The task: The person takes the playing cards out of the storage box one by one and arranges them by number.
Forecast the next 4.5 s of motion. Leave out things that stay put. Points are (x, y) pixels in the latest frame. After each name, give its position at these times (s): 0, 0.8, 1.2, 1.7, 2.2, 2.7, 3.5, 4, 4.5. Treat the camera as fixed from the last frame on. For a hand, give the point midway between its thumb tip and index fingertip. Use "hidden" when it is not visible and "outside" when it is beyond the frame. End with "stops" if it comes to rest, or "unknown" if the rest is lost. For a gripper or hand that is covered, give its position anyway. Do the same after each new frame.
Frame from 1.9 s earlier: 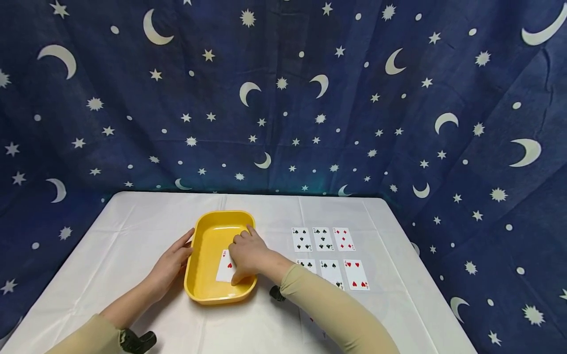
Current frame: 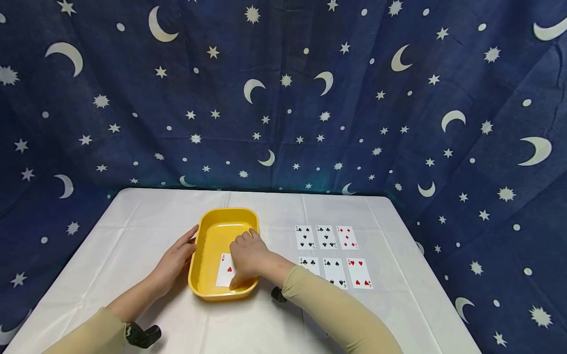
ace of hearts playing card: (228, 269) (229, 277) (228, 276) (227, 275) (245, 250) (288, 244) (348, 270) (374, 292) (376, 313)
right hand: (234, 272) (235, 277) (234, 276) (235, 261) (254, 239) (298, 233) (358, 260) (381, 280) (381, 301)

